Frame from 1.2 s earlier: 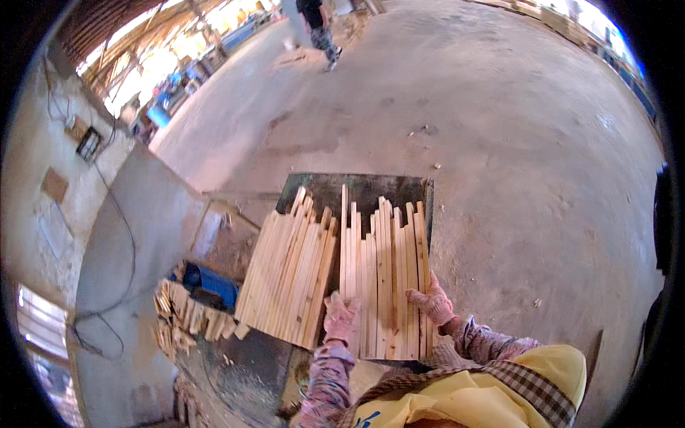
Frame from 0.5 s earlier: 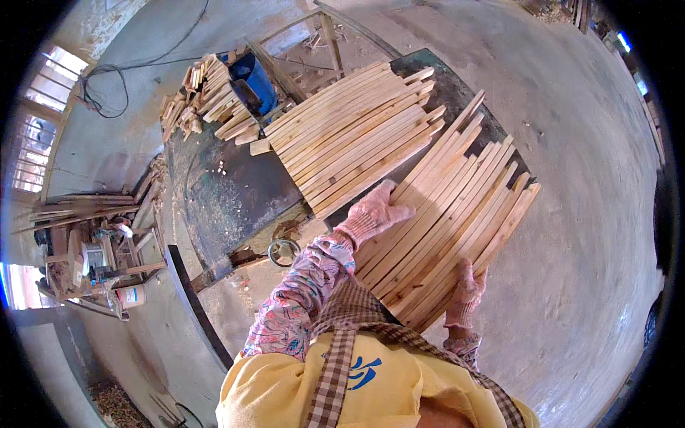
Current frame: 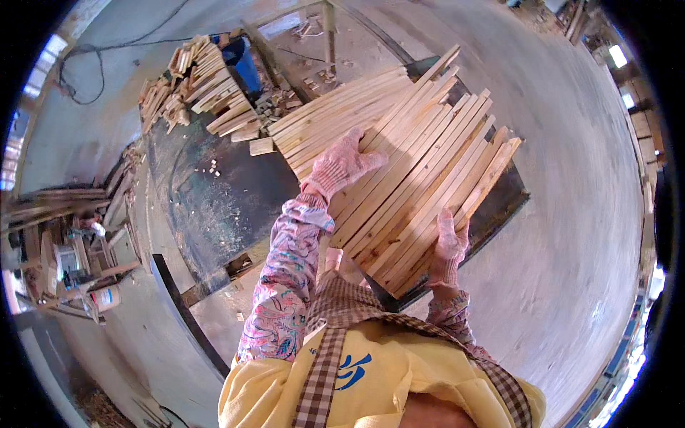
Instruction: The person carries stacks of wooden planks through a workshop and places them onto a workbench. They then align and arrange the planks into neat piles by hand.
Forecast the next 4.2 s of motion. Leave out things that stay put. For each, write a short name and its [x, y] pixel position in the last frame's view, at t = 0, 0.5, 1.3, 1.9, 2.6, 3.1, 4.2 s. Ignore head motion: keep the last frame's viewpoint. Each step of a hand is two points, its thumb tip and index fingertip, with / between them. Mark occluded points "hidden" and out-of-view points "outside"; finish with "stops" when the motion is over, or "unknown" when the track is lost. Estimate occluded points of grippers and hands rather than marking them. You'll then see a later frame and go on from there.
bundle of wooden planks: [420, 187] [388, 149] [402, 166] [396, 174] [400, 169] [398, 173] [389, 167]
stack of wooden planks: [326, 120] [326, 120] [360, 123] [328, 176] [346, 167] [339, 162] [311, 163]
left hand: [384, 160]/[363, 138] [360, 108]/[344, 102] [347, 162]/[353, 139] [336, 180]/[324, 162] [347, 177]/[332, 156] [340, 182]/[330, 154] [315, 173]/[307, 156]
right hand: [445, 212]/[459, 206] [407, 167]/[420, 166] [430, 195]/[436, 185] [454, 186]/[446, 190] [458, 191]/[458, 187] [450, 194]/[447, 188] [458, 185]/[455, 170]

